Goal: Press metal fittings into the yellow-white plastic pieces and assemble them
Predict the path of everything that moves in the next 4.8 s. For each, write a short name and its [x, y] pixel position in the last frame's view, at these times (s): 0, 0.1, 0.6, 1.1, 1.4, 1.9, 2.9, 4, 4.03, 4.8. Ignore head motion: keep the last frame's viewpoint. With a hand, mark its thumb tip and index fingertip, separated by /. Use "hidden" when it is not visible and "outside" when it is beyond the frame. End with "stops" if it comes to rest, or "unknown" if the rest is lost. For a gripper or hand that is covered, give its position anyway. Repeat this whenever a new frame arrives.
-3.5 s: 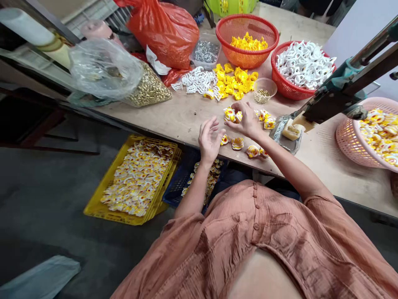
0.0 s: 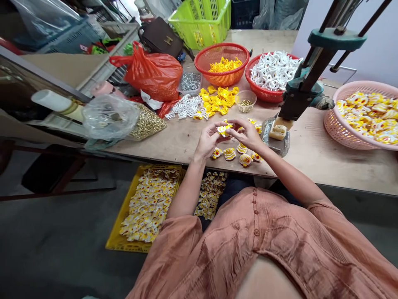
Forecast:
yellow-white plastic piece: [225, 129] [227, 129] [225, 137] [199, 136] stops
yellow-white plastic piece: hidden hidden hidden hidden [226, 135] [227, 134] [227, 137] hidden hidden [218, 143]
yellow-white plastic piece: hidden hidden [224, 124] [224, 124] [224, 124] [224, 124] [224, 124] [224, 131] [224, 131] [211, 133]
left hand: [225, 130]/[225, 126] [223, 130]/[228, 126] [221, 130]/[229, 129] [208, 136]/[206, 128] [224, 130]/[223, 128] [234, 140]/[229, 127] [233, 142]/[229, 130] [229, 134]/[225, 124] [230, 135]/[226, 125] [216, 135]/[211, 129]
right hand: [226, 131]/[226, 124] [226, 131]/[229, 128] [232, 136]/[230, 136] [229, 134]/[227, 130] [228, 131]/[227, 132] [228, 126]/[228, 128] [229, 132]/[232, 133] [227, 125]/[225, 127] [227, 125]/[226, 127] [240, 125]/[238, 123]

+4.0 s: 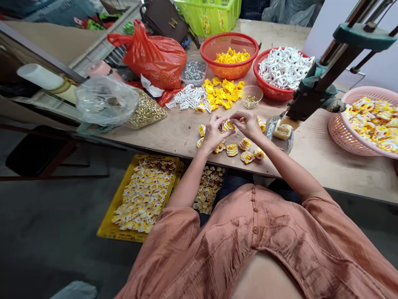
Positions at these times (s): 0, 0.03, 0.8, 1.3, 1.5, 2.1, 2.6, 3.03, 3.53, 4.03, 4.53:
yellow-white plastic piece: [228, 126] [228, 126] [213, 127] hidden hidden hidden hidden hidden [213, 129] stops
yellow-white plastic piece: hidden hidden [239, 121] [231, 122] [234, 131] [230, 131] hidden hidden hidden [231, 133] [231, 133]
yellow-white plastic piece: hidden hidden hidden hidden hidden [251, 121] [236, 118] [234, 127] [231, 131] [187, 137] [187, 139]
yellow-white plastic piece: hidden hidden hidden hidden hidden hidden hidden hidden [262, 127] [256, 128] [226, 132]
left hand: [233, 130]/[229, 119] [233, 131]/[230, 120] [218, 129]/[214, 122] [239, 128]/[237, 123] [245, 137]/[244, 129] [234, 135]/[233, 126] [239, 121]/[238, 115] [228, 119]/[237, 115] [227, 123]/[230, 125] [182, 127]/[183, 127] [235, 135]/[232, 127]
right hand: [231, 120]/[230, 122] [232, 120]/[230, 122] [244, 122]/[241, 118] [236, 121]/[233, 115] [234, 123]/[234, 123] [255, 125]/[251, 118] [243, 117]/[243, 115] [244, 122]/[239, 123] [237, 128]/[237, 134] [258, 131]/[254, 125] [231, 138]/[232, 129]

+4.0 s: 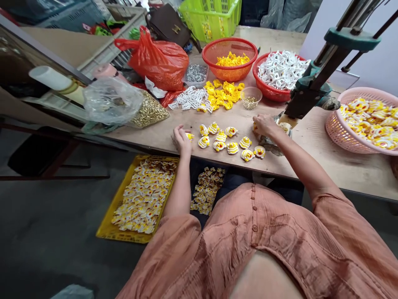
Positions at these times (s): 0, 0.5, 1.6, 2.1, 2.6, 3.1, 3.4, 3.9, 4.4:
yellow-white plastic piece: [231, 131] [231, 131] [231, 131] [231, 131] [231, 131] [231, 131] [231, 131] [231, 131] [228, 142]
yellow-white plastic piece: [256, 127] [227, 130] [235, 161] [215, 182] hidden hidden hidden hidden hidden
yellow-white plastic piece: [233, 149] [233, 149] [233, 149] [233, 149] [233, 149] [218, 172] [210, 183] hidden hidden
yellow-white plastic piece: [245, 143] [245, 143] [245, 143] [245, 143] [245, 143] [238, 146] [215, 185] hidden hidden
yellow-white plastic piece: [248, 155] [248, 155] [248, 155] [220, 174] hidden hidden hidden hidden hidden
yellow-white plastic piece: [259, 152] [259, 152] [259, 151] [226, 175] hidden hidden hidden hidden hidden
left hand: [185, 126]/[186, 125] [236, 132]/[233, 125] [244, 157]/[239, 153] [228, 183]/[223, 170] [206, 184]/[200, 182] [236, 155]/[236, 143] [213, 187]/[214, 177] [203, 164]/[203, 156] [226, 155]/[220, 136]
right hand: [257, 130]/[254, 124] [231, 135]/[233, 127] [256, 160]/[257, 145] [225, 179]/[224, 173] unknown

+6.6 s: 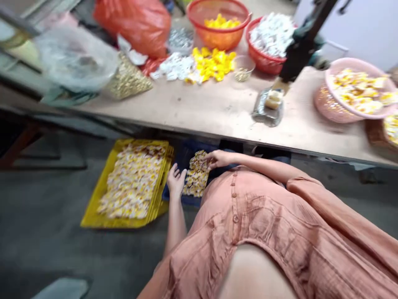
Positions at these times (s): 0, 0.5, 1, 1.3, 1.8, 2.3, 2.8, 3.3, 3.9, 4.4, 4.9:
press lever with red knob: hidden hidden hidden hidden hidden hidden hidden hidden hidden [304, 48] [348, 69]
yellow-white plastic piece: hidden hidden hidden [361, 88] [269, 107] [272, 99] [271, 101] [270, 104] [262, 105] [266, 99] [267, 102]
left hand: [186, 169]/[178, 164] [220, 141]/[219, 134] [235, 122]/[233, 116] [275, 102]/[274, 98] [276, 110]/[272, 100] [271, 96]/[270, 96] [269, 103]/[267, 90] [270, 112]/[270, 88] [266, 114]/[263, 93] [267, 99]/[264, 95] [261, 125]/[258, 90]
right hand: [210, 169]/[202, 163] [313, 105]/[310, 97] [342, 95]/[338, 95] [360, 81]/[357, 81] [278, 110]/[280, 99] [279, 100]/[277, 97] [284, 98]/[279, 95] [280, 91]/[274, 92] [273, 89]/[269, 91] [315, 43]/[299, 61] [320, 56]/[320, 68]

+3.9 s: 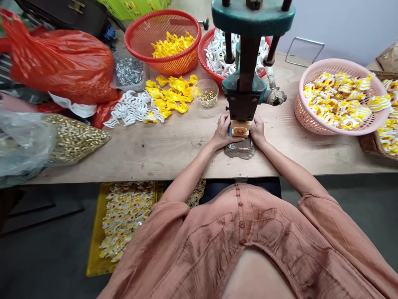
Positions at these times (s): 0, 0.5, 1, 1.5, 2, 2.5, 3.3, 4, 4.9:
press lever with red knob: hidden [270, 68] [313, 139] [273, 136] [274, 58] [269, 69] stops
yellow-white plastic piece: [239, 130] [241, 127] [242, 129] [242, 129] [238, 129] [236, 131] [193, 141] stops
yellow-white plastic piece: hidden hidden hidden hidden hidden hidden [359, 88] [245, 139] [240, 128]
left hand: [244, 142]/[237, 117] [240, 131]/[236, 125] [242, 155]/[230, 118] [242, 153]/[230, 118] [238, 130]/[236, 125] [226, 133]/[225, 127] [185, 138]/[182, 127] [246, 143]/[244, 131] [236, 132]/[236, 127]
right hand: [247, 113]/[243, 113] [280, 64]/[268, 81] [273, 126]/[280, 131] [254, 157]/[266, 160] [271, 26]/[268, 49] [336, 94]/[334, 94] [348, 86]/[347, 87] [251, 141]/[247, 135] [246, 132]/[243, 130]

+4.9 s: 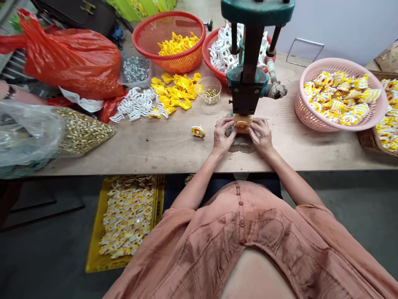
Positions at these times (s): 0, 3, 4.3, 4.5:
yellow-white plastic piece: [242, 125] [207, 131] stops
left hand: [237, 128]/[238, 123] [236, 144]/[240, 136] [239, 124]/[238, 122] [239, 126]/[237, 123]

